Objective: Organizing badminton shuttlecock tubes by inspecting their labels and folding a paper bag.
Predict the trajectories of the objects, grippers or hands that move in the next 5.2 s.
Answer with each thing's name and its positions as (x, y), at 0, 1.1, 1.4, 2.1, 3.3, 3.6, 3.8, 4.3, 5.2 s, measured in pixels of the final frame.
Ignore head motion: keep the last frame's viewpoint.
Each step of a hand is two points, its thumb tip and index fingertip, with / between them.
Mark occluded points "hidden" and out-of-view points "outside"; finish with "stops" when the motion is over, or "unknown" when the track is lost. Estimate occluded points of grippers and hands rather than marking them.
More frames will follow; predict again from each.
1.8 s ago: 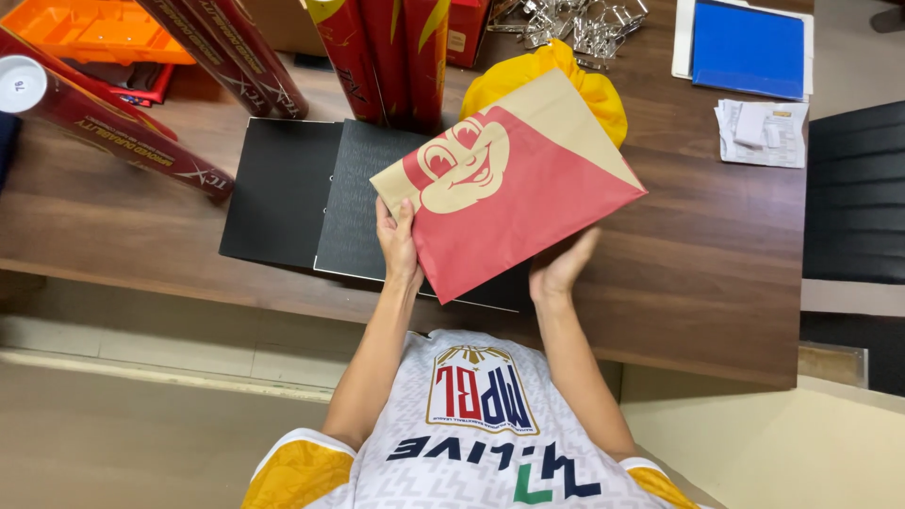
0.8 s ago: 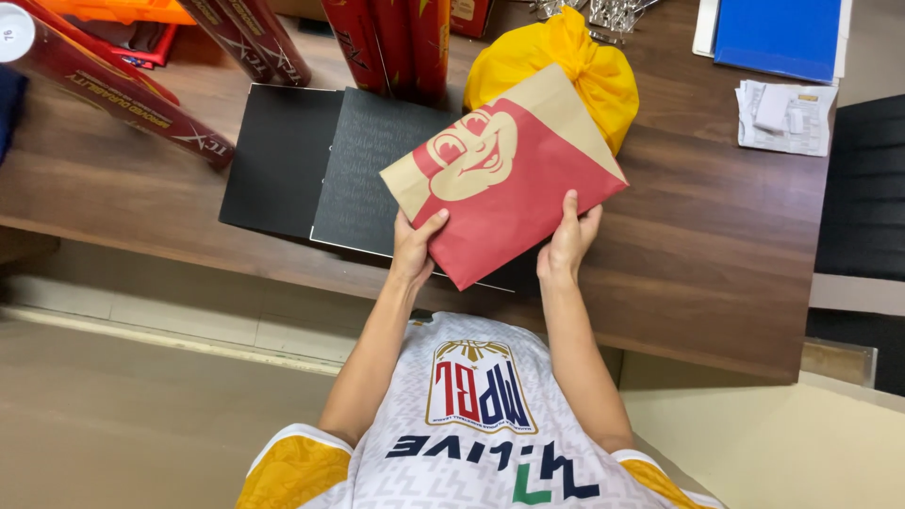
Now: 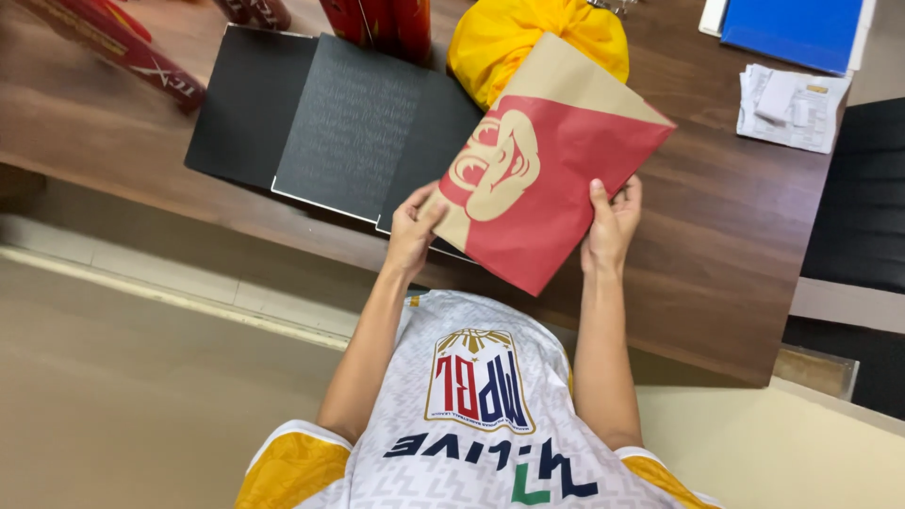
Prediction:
red and tan paper bag: (544, 163) (580, 200) (590, 199) (642, 176) (597, 182) (601, 178) (607, 178) (610, 167) (610, 211)
left hand: (437, 199)/(437, 178) (537, 154)/(534, 115) (540, 141)/(544, 138) (547, 202)/(539, 195) (509, 238)/(514, 227) (517, 237)/(526, 224) (526, 244)/(531, 236) (521, 235)/(527, 242) (535, 250)/(533, 257)
right hand: (595, 181)/(613, 169) (632, 208)/(637, 188) (636, 215)/(645, 184) (715, 180)/(707, 171) (626, 225)/(629, 201) (626, 237)/(632, 207) (633, 226)/(636, 202) (636, 216)/(638, 196) (627, 251)/(640, 239)

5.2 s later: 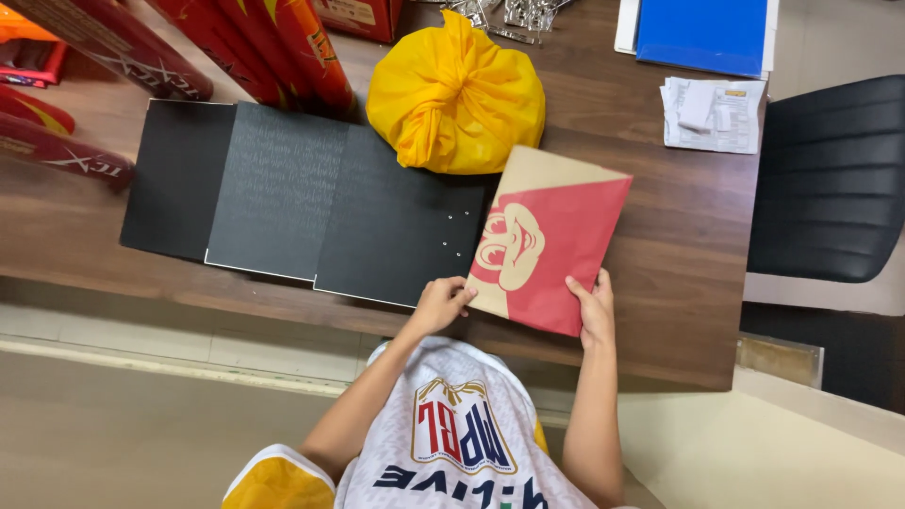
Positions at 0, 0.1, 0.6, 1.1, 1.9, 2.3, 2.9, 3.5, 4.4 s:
red and tan paper bag: (546, 240) (541, 252) (554, 252) (540, 257) (549, 266) stops
dark red shuttlecock tube labeled 76: (51, 150) (51, 150) (51, 150) (51, 150) (51, 150) (51, 150) (51, 150) (51, 150) outside
left hand: (476, 289)/(476, 294) (477, 297)/(472, 275) (519, 273)/(524, 232) (510, 267)/(514, 230) (497, 256)/(505, 228) (355, 267)/(357, 262) (191, 245)/(200, 233) (57, 229)/(56, 217) outside
right hand: (568, 277)/(580, 263) (566, 283)/(578, 270) (565, 286)/(611, 260) (543, 261)/(578, 238) (500, 253)/(506, 237) (378, 278)/(382, 296) (231, 279)/(231, 283) (112, 239)/(137, 265) outside

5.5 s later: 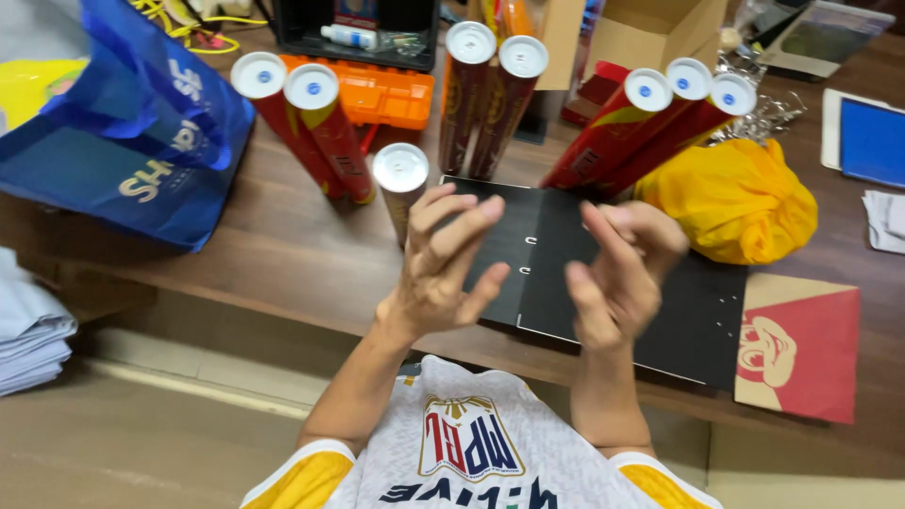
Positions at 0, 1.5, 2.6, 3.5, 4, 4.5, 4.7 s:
dark red shuttlecock tube labeled 76: (404, 201) (331, 183) (225, 142) (220, 205) (196, 209) (162, 200) (127, 200)
red and yellow shuttlecock tube labeled 77: (337, 141) (337, 141) (363, 141) (340, 198) (311, 208) (278, 203) (251, 205)
red and yellow shuttlecock tube labeled 77: (294, 134) (294, 134) (294, 134) (294, 134) (294, 134) (289, 124) (279, 151)
left hand: (504, 258)/(489, 203) (369, 225)/(327, 169) (300, 167)/(240, 121) (269, 263)/(286, 204) (259, 267)/(261, 203) (241, 251)/(227, 185) (222, 247)/(195, 181)
right hand: (558, 257)/(582, 200) (368, 221)/(390, 170) (313, 123)/(340, 74) (279, 177)/(316, 136) (296, 126)/(328, 99) (271, 136)/(301, 106) (262, 164)/(287, 137)

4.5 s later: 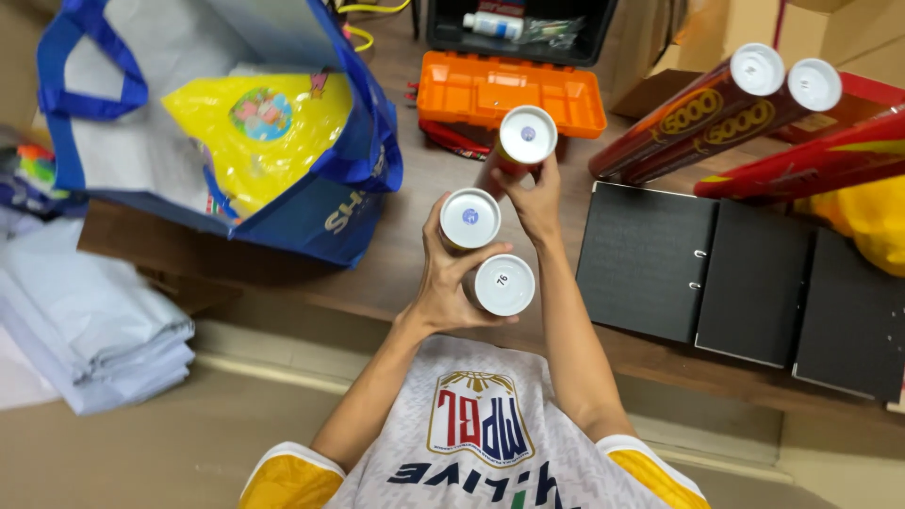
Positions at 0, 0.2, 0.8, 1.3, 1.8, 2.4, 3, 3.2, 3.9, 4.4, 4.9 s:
dark red shuttlecock tube labeled 76: (495, 286) (479, 292) (296, 354) (37, 356) outside outside outside outside outside outside outside
red and yellow shuttlecock tube labeled 77: (465, 232) (439, 239) (231, 305) outside outside outside outside outside outside outside outside
red and yellow shuttlecock tube labeled 77: (512, 158) (502, 188) (341, 271) (142, 259) (19, 200) (16, 119) (30, 79) (56, 97) (56, 102) (20, 107) (16, 122)
left hand: (516, 315)/(506, 248) (508, 316)/(483, 248) (332, 378)/(280, 304) (83, 381)/(19, 314) outside outside outside outside outside outside outside
right hand: (494, 172)/(522, 137) (486, 204)/(506, 172) (319, 306)/(329, 247) (117, 307)/(132, 237) outside outside/(0, 99) outside/(56, 74) outside/(81, 99) outside/(90, 106) outside/(57, 123) outside/(47, 145)

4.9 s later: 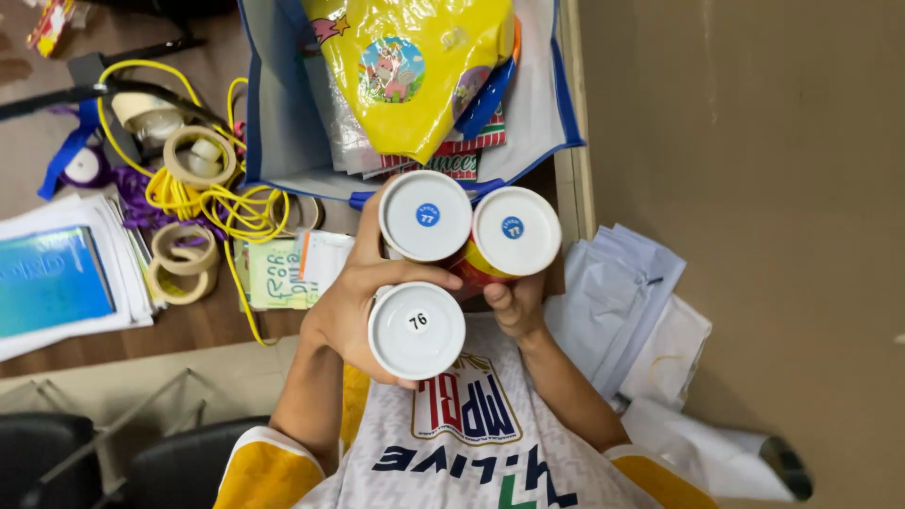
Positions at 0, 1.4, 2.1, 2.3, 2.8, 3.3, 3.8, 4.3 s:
dark red shuttlecock tube labeled 76: (417, 329) outside outside outside outside outside outside outside
red and yellow shuttlecock tube labeled 77: (427, 226) outside outside outside outside outside outside outside
red and yellow shuttlecock tube labeled 77: (501, 250) outside outside outside outside outside outside outside
left hand: (417, 384)/(447, 279) outside outside outside outside outside outside outside
right hand: (491, 292)/(509, 227) outside outside outside outside outside outside outside

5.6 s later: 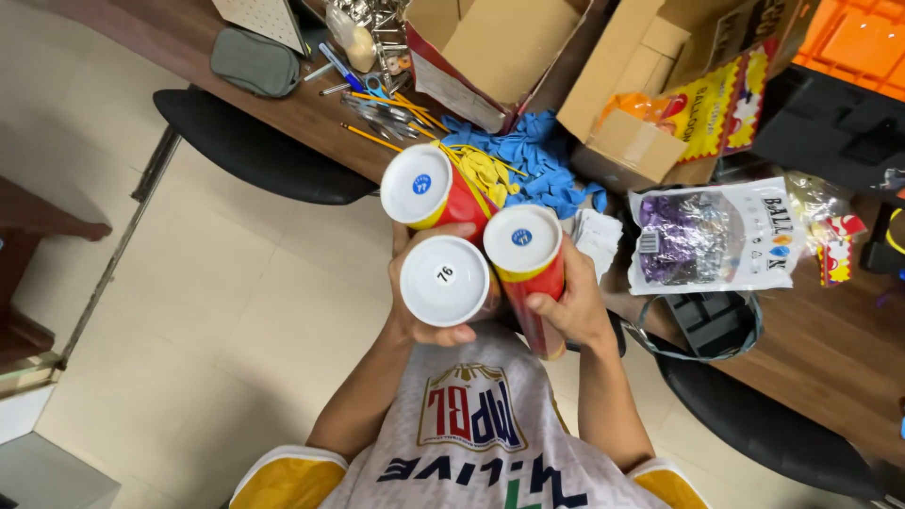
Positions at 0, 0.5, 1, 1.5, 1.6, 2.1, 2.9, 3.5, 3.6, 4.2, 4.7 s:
dark red shuttlecock tube labeled 76: (452, 284) (344, 171) (233, 64) (176, 46) (154, 32) outside outside outside outside outside outside
red and yellow shuttlecock tube labeled 77: (443, 202) (334, 81) outside outside outside outside outside outside outside outside outside
red and yellow shuttlecock tube labeled 77: (532, 280) (431, 155) (324, 85) (270, 61) (252, 43) outside outside outside outside outside outside
left hand: (467, 330)/(466, 240) (352, 215)/(370, 151) (226, 110)/(263, 28) (166, 91)/(217, 30) (141, 80)/(182, 25) outside outside outside outside outside outside
right hand: (526, 302)/(531, 224) (417, 163)/(454, 106) (288, 89)/(365, 62) (230, 66)/(319, 36) (208, 50)/(298, 23) outside outside outside outside outside outside

